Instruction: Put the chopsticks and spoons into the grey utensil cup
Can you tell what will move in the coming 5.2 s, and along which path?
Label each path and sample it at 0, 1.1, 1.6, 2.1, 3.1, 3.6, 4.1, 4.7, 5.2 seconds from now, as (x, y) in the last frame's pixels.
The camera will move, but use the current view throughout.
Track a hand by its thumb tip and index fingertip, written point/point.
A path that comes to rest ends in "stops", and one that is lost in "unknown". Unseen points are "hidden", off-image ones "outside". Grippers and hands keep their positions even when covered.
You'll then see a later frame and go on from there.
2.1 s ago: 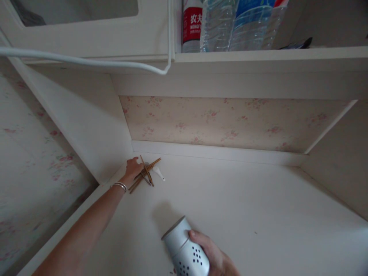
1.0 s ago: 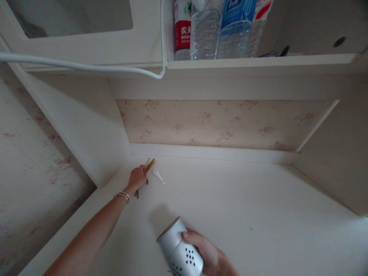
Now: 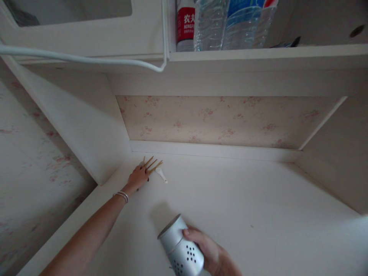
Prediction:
grey perforated utensil cup: (181, 247) (183, 207) (167, 159) (167, 157) (169, 160) stops
right hand: (185, 233)/(172, 237) (187, 207)/(196, 193) (167, 163)/(176, 156) (166, 165)/(178, 154) (191, 211)/(193, 224) (190, 211)/(192, 224) stops

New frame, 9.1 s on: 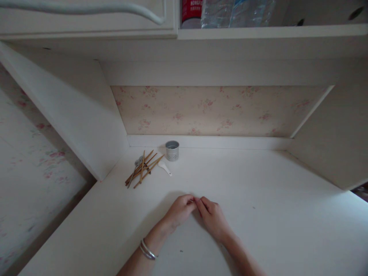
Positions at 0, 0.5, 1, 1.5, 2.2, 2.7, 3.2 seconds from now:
grey perforated utensil cup: (173, 150) (173, 150) (173, 150) (170, 150) (186, 157) (199, 172) (215, 193)
left hand: (199, 203)/(202, 207) (199, 203)/(202, 208) (198, 202)/(201, 200) (195, 199)/(197, 200) stops
right hand: (196, 200)/(197, 211) (197, 199)/(198, 212) (197, 188)/(198, 198) (171, 160)/(175, 149) (193, 159)/(193, 157) (205, 174)/(203, 172) (219, 198)/(216, 194)

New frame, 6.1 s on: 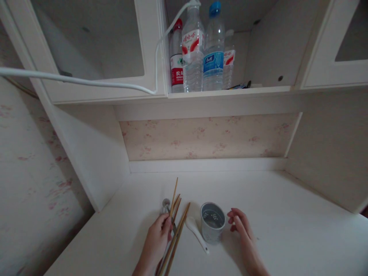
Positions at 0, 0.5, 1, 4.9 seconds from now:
wooden chopstick: (171, 210) (182, 200) (208, 189) hidden
left hand: (173, 217)/(174, 221) (185, 202)/(182, 199) (211, 192)/(211, 192) unknown

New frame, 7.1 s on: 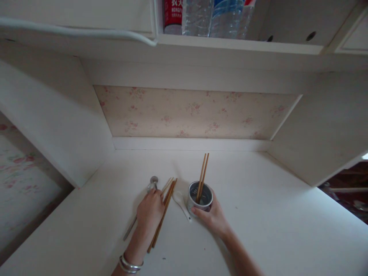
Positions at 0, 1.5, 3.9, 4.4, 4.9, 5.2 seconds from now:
wooden chopstick: (160, 195) (198, 175) hidden hidden hidden hidden
wooden chopstick: hidden hidden hidden (164, 199) (191, 166) (222, 164)
left hand: (160, 195)/(162, 199) (199, 178)/(197, 178) unknown
right hand: (193, 209)/(199, 186) (191, 210)/(197, 184) (162, 209)/(170, 192) (158, 208)/(158, 203) (185, 181)/(200, 158) (216, 166)/(218, 163)

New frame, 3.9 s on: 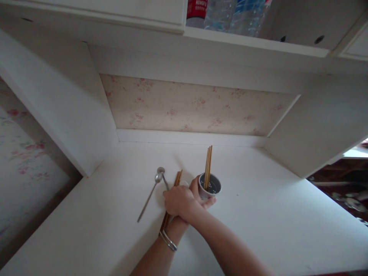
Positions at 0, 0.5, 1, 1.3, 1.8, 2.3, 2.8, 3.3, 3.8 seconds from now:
wooden chopstick: hidden (174, 187) (205, 154) (232, 154) (214, 163) (211, 167) hidden hidden hidden
right hand: (171, 196)/(177, 181) (169, 194)/(169, 190) (201, 167)/(213, 148) (227, 155)/(228, 153) (213, 165)/(210, 166) (214, 172)/(211, 165) (205, 196)/(210, 174) stops

